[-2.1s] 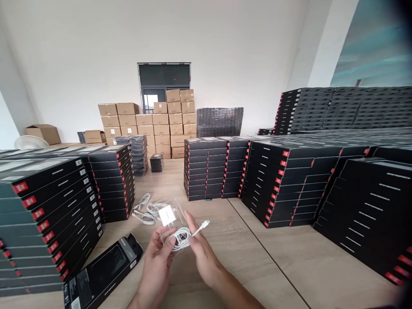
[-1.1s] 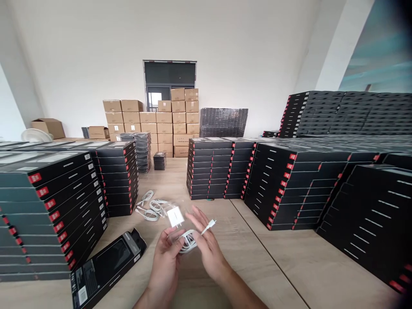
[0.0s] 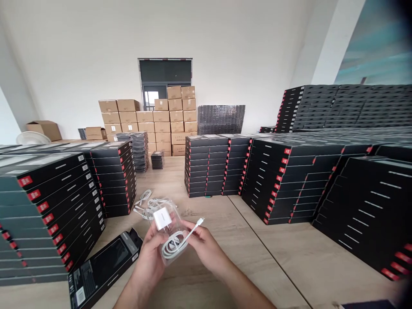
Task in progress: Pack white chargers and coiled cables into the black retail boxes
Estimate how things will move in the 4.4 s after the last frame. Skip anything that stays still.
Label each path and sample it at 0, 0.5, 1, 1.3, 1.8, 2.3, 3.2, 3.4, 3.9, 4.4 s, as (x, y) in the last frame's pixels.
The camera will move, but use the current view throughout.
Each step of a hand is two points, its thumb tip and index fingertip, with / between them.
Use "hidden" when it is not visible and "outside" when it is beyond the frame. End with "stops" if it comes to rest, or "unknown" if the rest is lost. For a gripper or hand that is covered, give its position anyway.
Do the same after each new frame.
clear tray with white charger: (165, 225) (166, 226) (175, 231) (177, 232) (173, 232) (168, 230) (160, 226) (164, 228) (169, 230) (175, 235)
coiled white cable: (174, 244) (174, 244) (183, 252) (183, 256) (178, 257) (174, 253) (167, 248) (170, 251) (173, 254) (178, 261)
left hand: (171, 234)/(169, 214) (172, 233)/(168, 211) (182, 241)/(181, 220) (183, 242)/(183, 220) (177, 243)/(177, 222) (169, 243)/(171, 222) (161, 237)/(163, 215) (166, 241)/(168, 218) (170, 245)/(175, 220) (174, 252)/(179, 218)
right hand: (183, 231)/(178, 221) (187, 224)/(189, 222) (189, 225)/(185, 213) (189, 228)/(181, 217) (187, 235)/(177, 219) (185, 238)/(174, 217) (179, 241)/(178, 218) (180, 247)/(175, 225) (178, 250)/(175, 236) (187, 224)/(184, 214)

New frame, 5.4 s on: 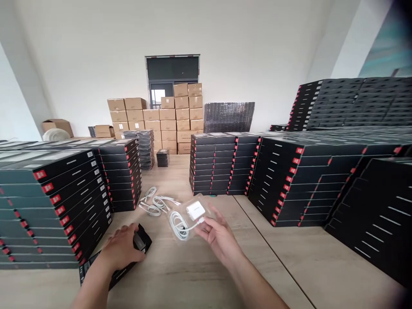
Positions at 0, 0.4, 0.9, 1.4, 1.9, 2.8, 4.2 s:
clear tray with white charger: (191, 215) (189, 210) (176, 214) (192, 219) (180, 236) (181, 245) (105, 231)
coiled white cable: (179, 226) (173, 216) (169, 227) (184, 230) hidden hidden hidden
black retail box with window: (117, 261) (145, 240) (152, 233) (172, 235) (181, 239) (183, 246) (100, 242)
left hand: (141, 252)/(144, 228) (166, 242)/(165, 208) (169, 246)/(165, 205) (192, 250)/(176, 206) (174, 226)/(165, 205) (170, 228)/(176, 225) (126, 227)/(132, 213)
right hand: (204, 215)/(209, 203) (200, 216)/(208, 203) (202, 214)/(195, 205) (199, 226)/(195, 210) (206, 213)/(204, 205) (197, 225)/(192, 228) (185, 233)/(181, 230)

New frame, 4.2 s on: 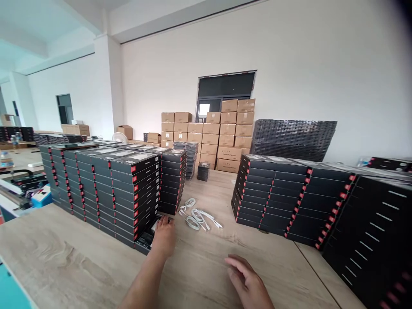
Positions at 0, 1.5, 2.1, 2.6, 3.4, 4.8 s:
black retail box with window: hidden (219, 256) (211, 252) (222, 271) outside hidden
clear tray with white charger: hidden (212, 241) hidden hidden (289, 274) (237, 304)
left hand: (170, 231)/(175, 220) (208, 232)/(203, 221) (218, 270)/(225, 235) (221, 281)/(243, 254) outside/(231, 270) (210, 233)/(209, 235)
right hand: (231, 267)/(225, 261) (224, 272)/(225, 242) (236, 274)/(231, 247) (254, 285)/(245, 253) (307, 265)/(308, 268) (214, 217)/(216, 222)

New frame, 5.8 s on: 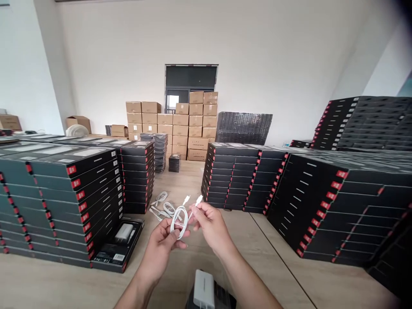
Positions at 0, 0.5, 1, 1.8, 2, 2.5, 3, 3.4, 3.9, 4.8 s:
coiled white cable: (180, 221) (178, 221) (181, 221) (186, 230) (185, 227) (187, 228) (186, 229) (180, 227) stops
left hand: (182, 227)/(182, 224) (181, 227)/(181, 231) (176, 223)/(175, 222) (180, 227)/(183, 242) (179, 226)/(182, 239) (181, 230)/(189, 238) (181, 229)/(184, 241) (186, 234)/(183, 235) (186, 238)/(185, 235) (183, 229)/(183, 235)
right hand: (190, 206)/(187, 211) (193, 203)/(190, 208) (189, 207)/(189, 212) (192, 210)/(190, 211) (195, 205)/(194, 209) (201, 201)/(200, 205) (196, 215)/(193, 222) (188, 218)/(185, 226) (180, 221)/(181, 234) (190, 209)/(187, 212)

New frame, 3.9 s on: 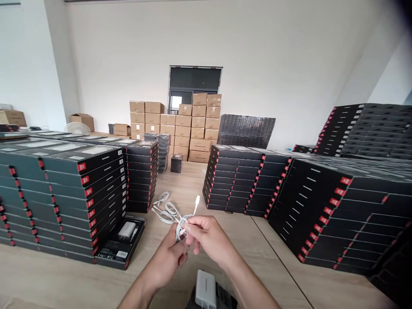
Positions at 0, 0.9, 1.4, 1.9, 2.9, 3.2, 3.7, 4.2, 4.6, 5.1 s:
clear tray with white charger: (206, 290) (206, 290) (206, 290) (192, 260) (171, 217) (170, 215) (166, 217) (163, 215) (168, 216) (171, 223)
coiled white cable: (182, 227) (185, 229) (204, 236) (228, 222) (183, 233) (184, 231) (178, 232) (172, 230) (176, 235) (179, 243)
left hand: (190, 238)/(189, 235) (186, 229)/(186, 235) (191, 236)/(193, 249) unknown
right hand: (184, 221)/(185, 234) (194, 210)/(191, 212) (205, 202)/(201, 208) (230, 194)/(225, 192) (187, 224)/(185, 201) (191, 220)/(184, 206) (184, 225)/(179, 207) (181, 224)/(176, 225) (187, 216)/(184, 214) (188, 216)/(186, 208)

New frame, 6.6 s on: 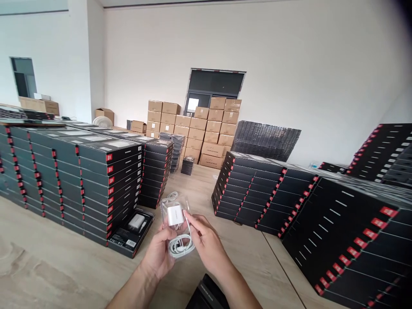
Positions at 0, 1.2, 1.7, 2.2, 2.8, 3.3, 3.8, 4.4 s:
black retail box with window: (207, 295) (207, 295) (207, 295) outside (183, 240) (170, 237) (188, 242) (191, 240)
clear tray with white charger: (177, 222) (178, 223) (196, 238) (233, 210) (217, 204) (211, 210) (212, 214) (205, 212)
coiled white cable: (181, 245) (181, 248) (192, 263) (219, 216) (199, 210) (198, 220) (204, 230) (199, 225)
left hand: (179, 234)/(180, 214) (177, 235)/(183, 211) (189, 236)/(194, 225) (197, 307)/(209, 284) (183, 259)/(187, 211) (178, 250)/(187, 207) (183, 263)/(193, 211) (193, 257)/(186, 207)
right hand: (192, 226)/(184, 210) (191, 238)/(191, 211) (208, 217)/(205, 209) (250, 208)/(253, 204) (238, 207)/(240, 196) (230, 208)/(230, 196) (232, 217)/(223, 204) (214, 219)/(209, 205)

